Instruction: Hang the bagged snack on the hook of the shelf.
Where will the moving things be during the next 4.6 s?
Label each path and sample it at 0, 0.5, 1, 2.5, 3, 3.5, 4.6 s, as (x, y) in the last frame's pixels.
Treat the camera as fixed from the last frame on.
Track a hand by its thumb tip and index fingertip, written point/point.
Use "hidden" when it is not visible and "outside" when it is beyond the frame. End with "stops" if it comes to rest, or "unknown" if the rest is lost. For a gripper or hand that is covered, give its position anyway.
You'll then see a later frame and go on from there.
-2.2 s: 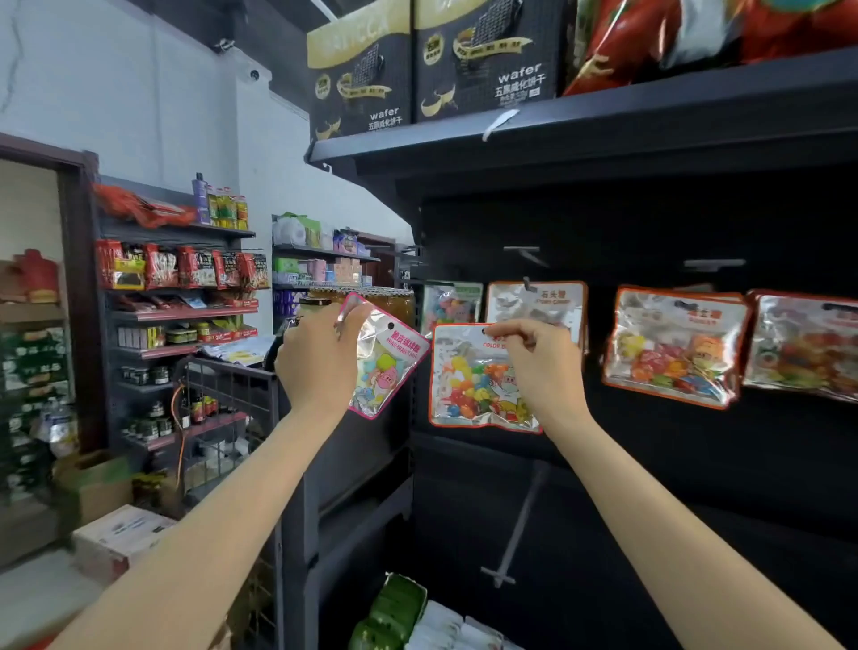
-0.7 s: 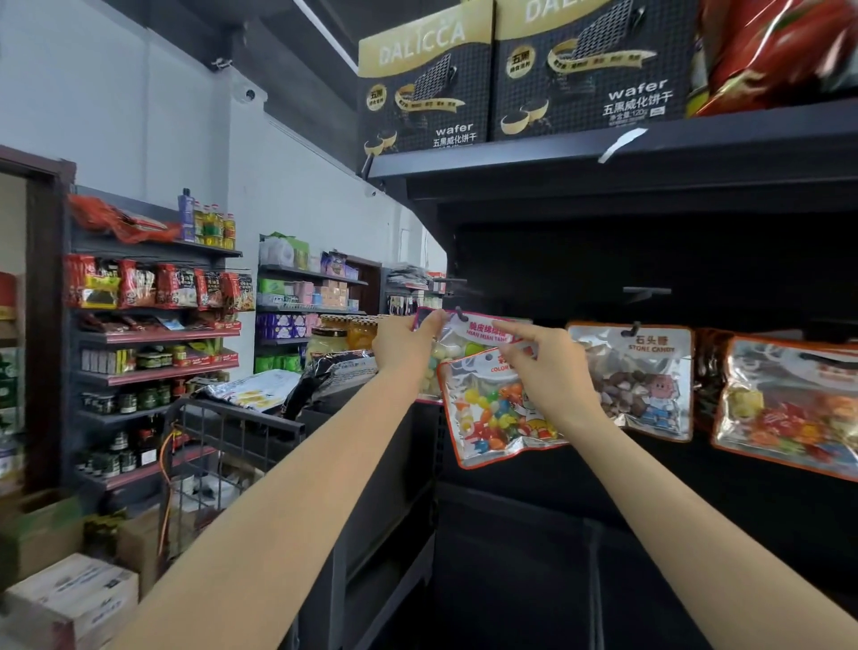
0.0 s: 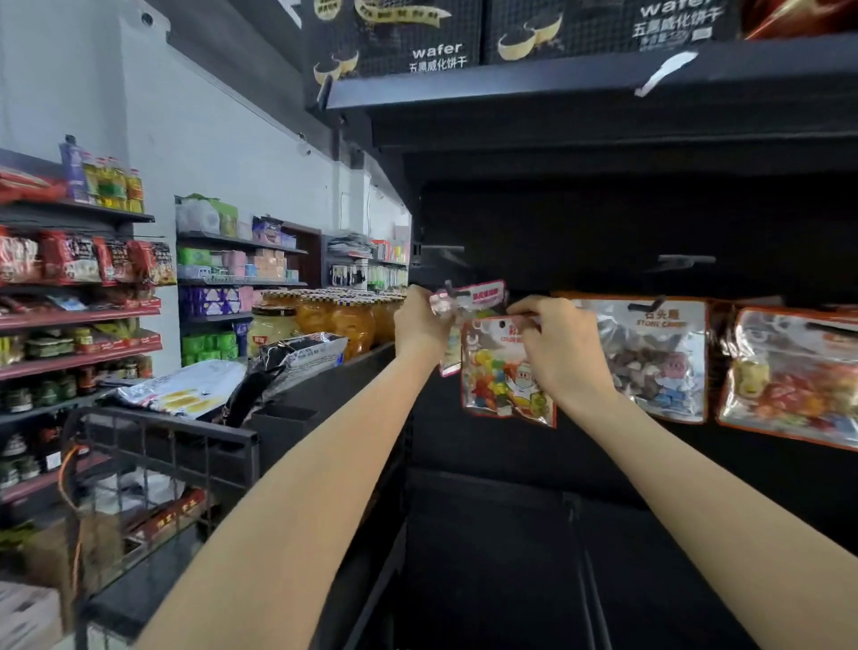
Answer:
red-edged jelly bean bag: (504, 371) (581, 421) outside hidden outside stops
right hand: (535, 321)/(511, 302) (632, 360)/(611, 341) outside unknown

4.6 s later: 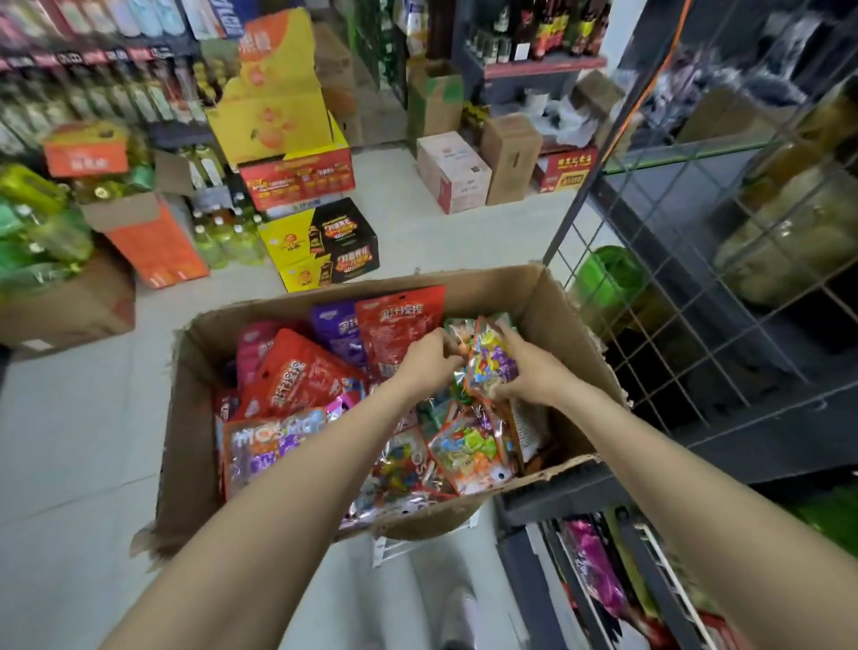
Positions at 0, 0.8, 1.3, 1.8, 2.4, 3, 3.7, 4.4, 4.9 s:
orange-edged bag of purple and yellow candy: (488, 359) (493, 325) outside hidden hidden hidden hidden hidden hidden
green-edged candy bag: (459, 338) (432, 295) outside hidden hidden hidden hidden hidden hidden
left hand: (459, 358)/(453, 353) (418, 279)/(417, 284) unknown
right hand: (492, 403)/(505, 323) (494, 294)/(514, 283) outside unknown

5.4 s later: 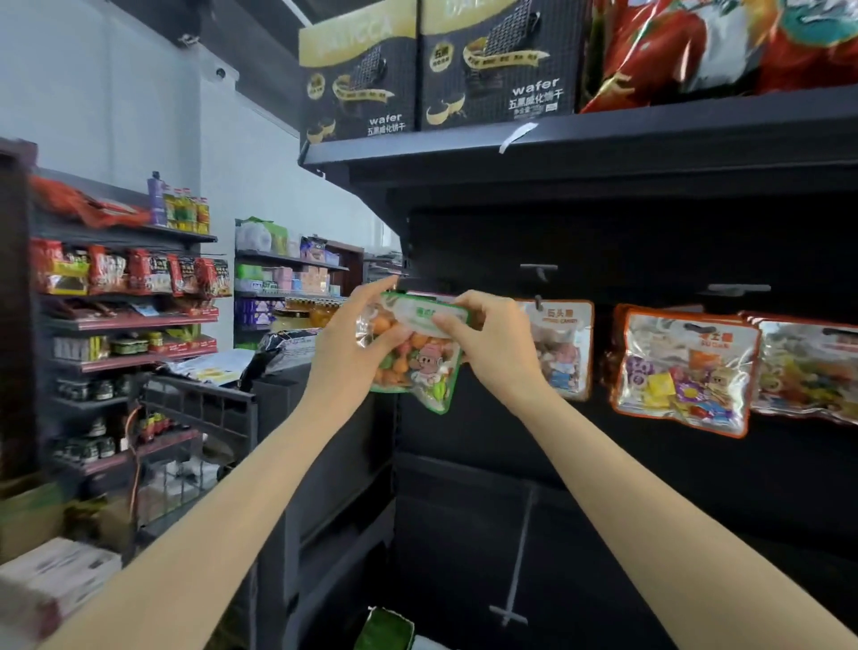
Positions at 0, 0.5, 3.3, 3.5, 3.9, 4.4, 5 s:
green-edged candy bag: (413, 350) (422, 339) (447, 331) (457, 322) stops
left hand: (409, 324)/(397, 276) (385, 301)/(376, 272) (392, 337)/(399, 323) (334, 355)/(342, 346) (72, 586)/(80, 583) outside outside
right hand: (436, 312)/(436, 316) (419, 292)/(417, 297) unknown

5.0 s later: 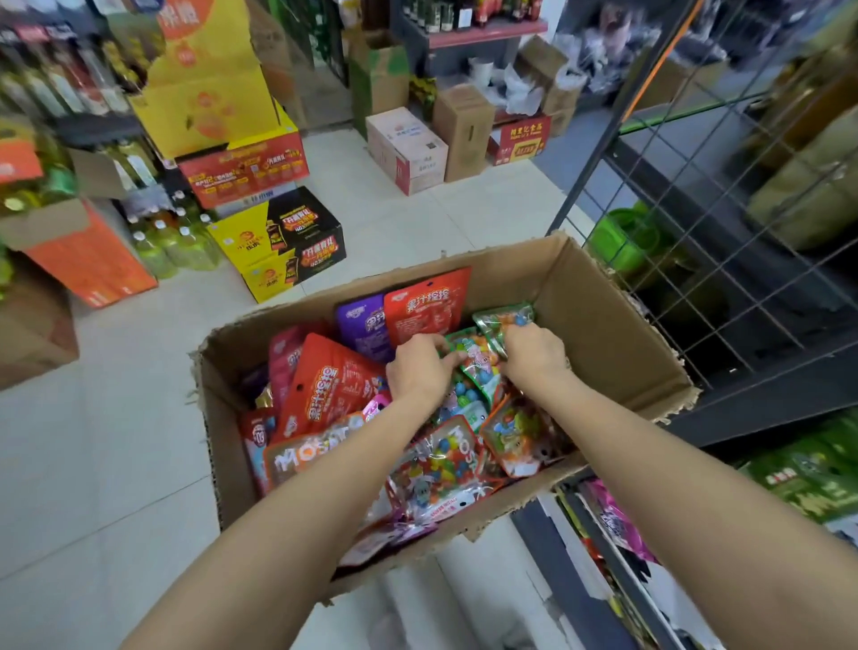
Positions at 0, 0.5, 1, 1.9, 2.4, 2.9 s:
green-edged candy bag: (503, 327) (539, 272) outside hidden hidden hidden
green-edged candy bag: (475, 362) (471, 299) outside hidden hidden hidden
left hand: (467, 349)/(456, 354) (443, 246)/(430, 241) outside unknown
right hand: (504, 346)/(510, 334) (582, 273)/(559, 257) unknown

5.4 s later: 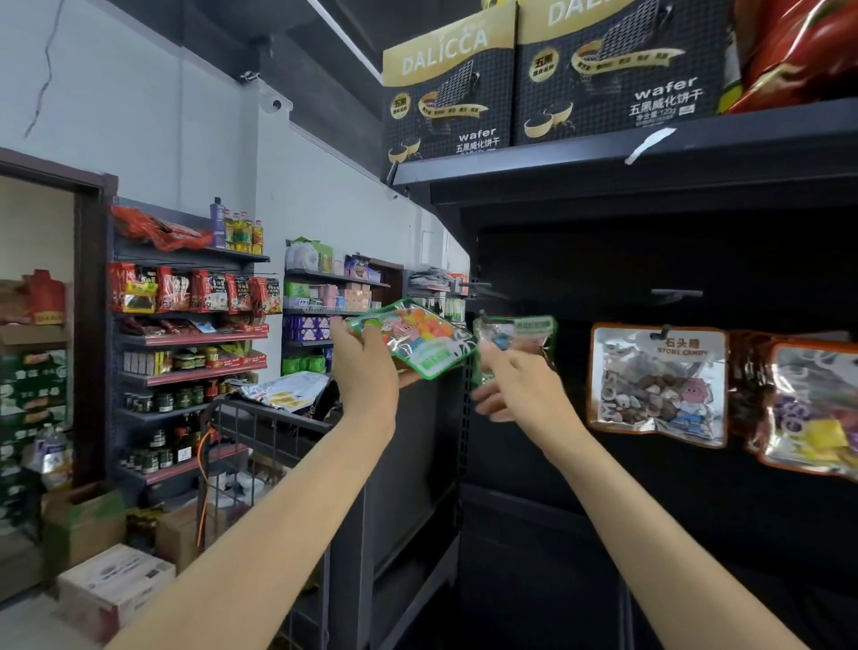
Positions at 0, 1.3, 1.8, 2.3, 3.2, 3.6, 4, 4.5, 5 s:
green-edged candy bag: (414, 338) (472, 362) (483, 369) (513, 346) (511, 361) hidden hidden hidden hidden
left hand: (366, 329)/(371, 333) (459, 345)/(453, 299) (472, 351)/(465, 310) (512, 349)/(507, 308) (246, 604)/(253, 595) outside outside outside outside

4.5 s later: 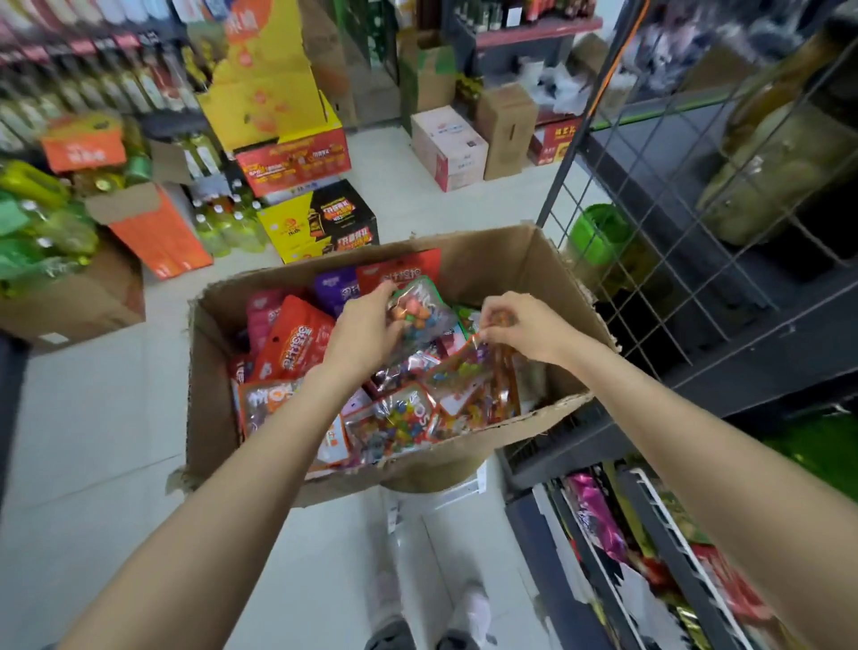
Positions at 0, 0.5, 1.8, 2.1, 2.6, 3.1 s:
orange-edged bag of orange and green candy: (460, 371) (548, 320) hidden hidden hidden hidden
green-edged bag of blue and orange candy: (417, 316) (473, 201) hidden hidden hidden hidden
left hand: (405, 317)/(394, 289) (508, 211)/(509, 238) unknown
right hand: (478, 339)/(485, 338) (566, 204)/(585, 213) unknown

